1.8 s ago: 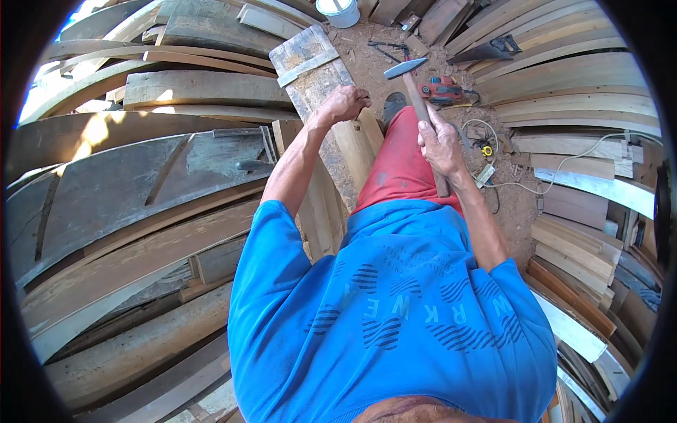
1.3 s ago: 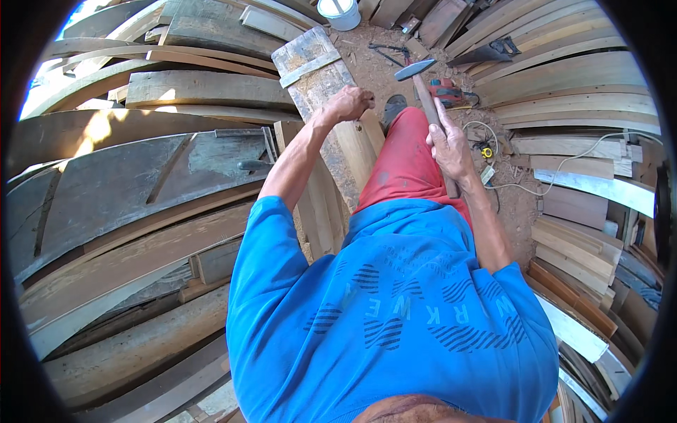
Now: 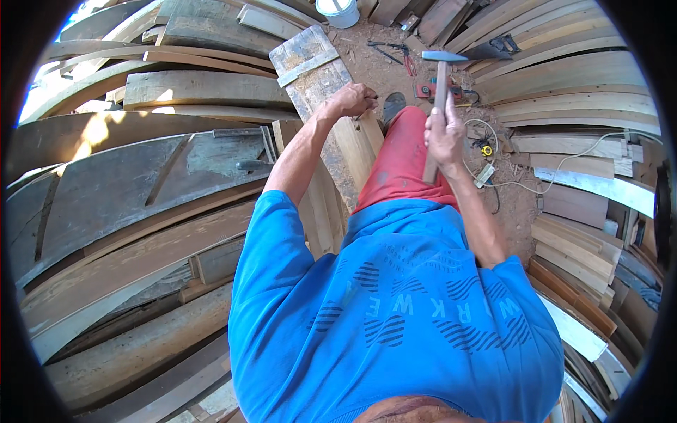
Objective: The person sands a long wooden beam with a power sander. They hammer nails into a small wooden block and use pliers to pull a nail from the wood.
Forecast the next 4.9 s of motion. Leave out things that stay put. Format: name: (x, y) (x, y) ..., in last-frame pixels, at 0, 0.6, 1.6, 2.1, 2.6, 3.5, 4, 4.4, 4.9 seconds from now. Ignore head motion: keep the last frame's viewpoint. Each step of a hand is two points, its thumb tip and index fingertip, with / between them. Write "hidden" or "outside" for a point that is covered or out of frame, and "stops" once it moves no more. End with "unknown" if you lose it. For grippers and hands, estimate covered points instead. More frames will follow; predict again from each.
hammer with wooden handle: (439, 104) (411, 123) (420, 133) (420, 133) (419, 132) (397, 107) (383, 106) (389, 88) (387, 102)
long metal nail punch: (371, 97) (369, 99) hidden hidden hidden (341, 109) stops
left hand: (375, 104)/(369, 103) (374, 104)/(367, 104) (351, 120)/(344, 123) (357, 139)/(352, 136) (353, 122)/(320, 111) (346, 110)/(347, 109) (348, 114)/(347, 115) (350, 112)/(347, 115) (350, 108)/(346, 111)
right hand: (419, 122)/(418, 103) (417, 122)/(418, 104) (417, 132)/(416, 118) (416, 131)/(417, 117) (415, 131)/(416, 117) (399, 123)/(400, 95) (387, 124)/(381, 91) (385, 105)/(379, 74) (391, 111)/(392, 84)

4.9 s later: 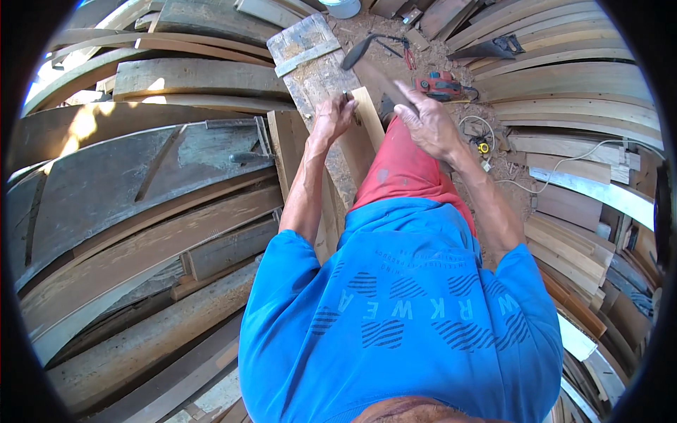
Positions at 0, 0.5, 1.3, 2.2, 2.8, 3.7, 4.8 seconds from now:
hammer with wooden handle: (394, 97) (413, 111) (423, 116) (400, 114) (419, 105) (396, 88) (378, 80)
right hand: (398, 107)/(399, 78) (412, 120)/(413, 101) (423, 129)/(423, 107) (405, 118)/(410, 96) (417, 114)/(417, 97) (401, 106)/(400, 83) (385, 91)/(376, 70)

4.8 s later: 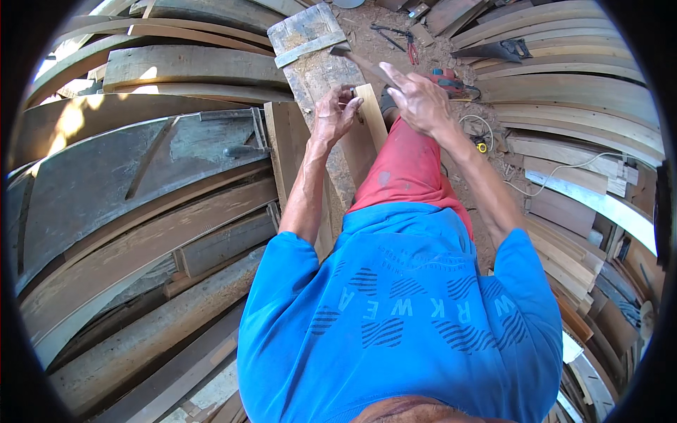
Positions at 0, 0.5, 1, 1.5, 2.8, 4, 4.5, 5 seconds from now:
hammer with wooden handle: (387, 79) (365, 82) (375, 82) (375, 82) (387, 76) (387, 78) (404, 98) (428, 114)
left hand: (359, 100)/(353, 90) (354, 109)/(351, 99) (352, 102)/(347, 98) (351, 101)/(345, 94) (351, 100)/(350, 105) (354, 99)/(350, 101) (356, 88)/(351, 92) (339, 89)/(339, 96)
right hand: (394, 91)/(386, 69) (365, 76)/(355, 66) (326, 73)/(325, 61) (326, 72)/(331, 66) (391, 91)/(394, 80) (393, 83)/(387, 64) (408, 102)/(404, 83) (428, 121)/(427, 105)

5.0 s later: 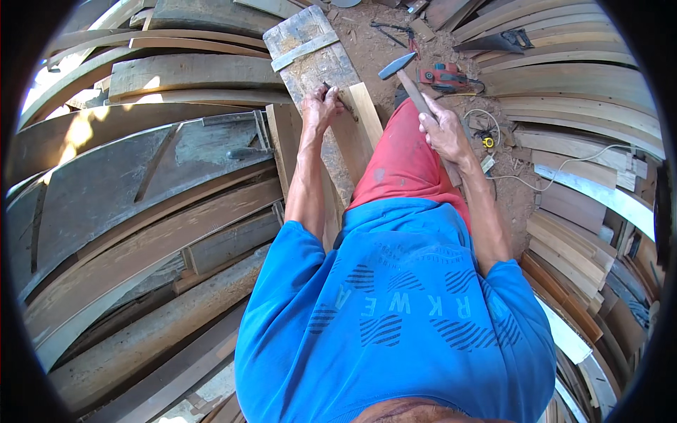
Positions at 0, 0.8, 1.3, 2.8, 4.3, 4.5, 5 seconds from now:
hammer with wooden handle: (423, 109) (391, 96) (406, 82) (391, 96) (390, 81) (382, 78) (385, 56)
long metal nail punch: (331, 92) (347, 91) (354, 91) (321, 100) (344, 91) (346, 88) (347, 87)
left hand: (336, 89)/(336, 95) (351, 97)/(350, 98) (355, 98)/(354, 99) (327, 100)/(331, 98) (350, 92)/(349, 97) stops
right hand: (422, 116)/(422, 100) (396, 104)/(390, 78) (404, 95)/(401, 68) (398, 107)/(391, 78) (395, 93)/(393, 66) (391, 87)/(379, 62) (386, 75)/(379, 55)

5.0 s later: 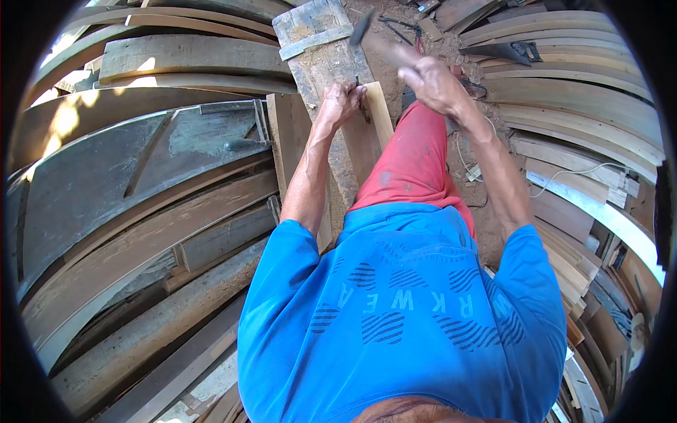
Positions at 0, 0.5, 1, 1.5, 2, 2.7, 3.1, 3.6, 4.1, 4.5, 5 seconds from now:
hammer with wooden handle: (406, 58) (386, 65) (373, 73) stops
red-handled pliers: (419, 42) (419, 42) (419, 42) (419, 42) (419, 42) (419, 42) (419, 42) (419, 47) (418, 51) (442, 63) (439, 64)
long metal nail punch: (357, 84) (354, 85) (353, 86) (348, 94) hidden hidden hidden hidden hidden hidden hidden
left hand: (362, 88)/(359, 96) (358, 95)/(357, 96) (355, 95)/(354, 93) (352, 97)/(353, 97) (354, 99)/(325, 91) (347, 117)/(322, 111) (336, 122)/(319, 119) (334, 158)/(302, 157) (340, 138)/(314, 143) (335, 119)/(307, 122) (354, 126)/(314, 116)
right hand: (404, 77)/(398, 56) (389, 68)/(377, 55) (383, 67)/(379, 54) (437, 104)/(438, 93) (444, 110)/(444, 101) (439, 87)/(438, 83) (429, 74)/(430, 77) (414, 54)/(418, 54) (418, 58)/(420, 64) (447, 85)/(441, 84) (478, 102)/(459, 99)

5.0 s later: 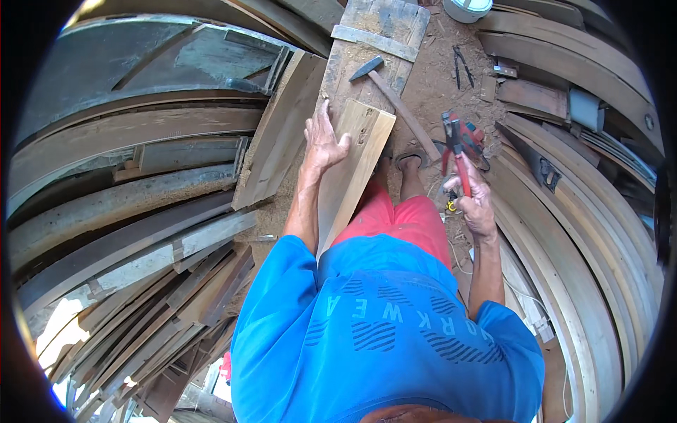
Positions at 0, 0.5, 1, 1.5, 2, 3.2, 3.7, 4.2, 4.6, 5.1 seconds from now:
pale wooden block: (350, 165) (350, 165) (350, 165) (333, 161) (317, 155) (331, 163) stops
red-handled pliers: (455, 153) (407, 174) (410, 169) (389, 164) (374, 161) (370, 160) (373, 154) (381, 147) stops
left hand: (349, 133)/(322, 101) (381, 89)/(392, 83) (373, 130)/(322, 90) (362, 165)/(330, 125) (340, 158)/(300, 108) (337, 139)/(309, 127) (337, 140)/(310, 128) (338, 142)/(310, 129) (344, 149)/(314, 132) (348, 149)/(317, 134)
right hand: (461, 200)/(448, 186) (421, 216)/(407, 207) (419, 206)/(406, 196) (405, 196)/(392, 190) (392, 193)/(380, 182) (390, 187)/(376, 184) (403, 176)/(388, 175) (393, 150)/(389, 156) (394, 157)/(402, 164) (397, 160)/(406, 165)

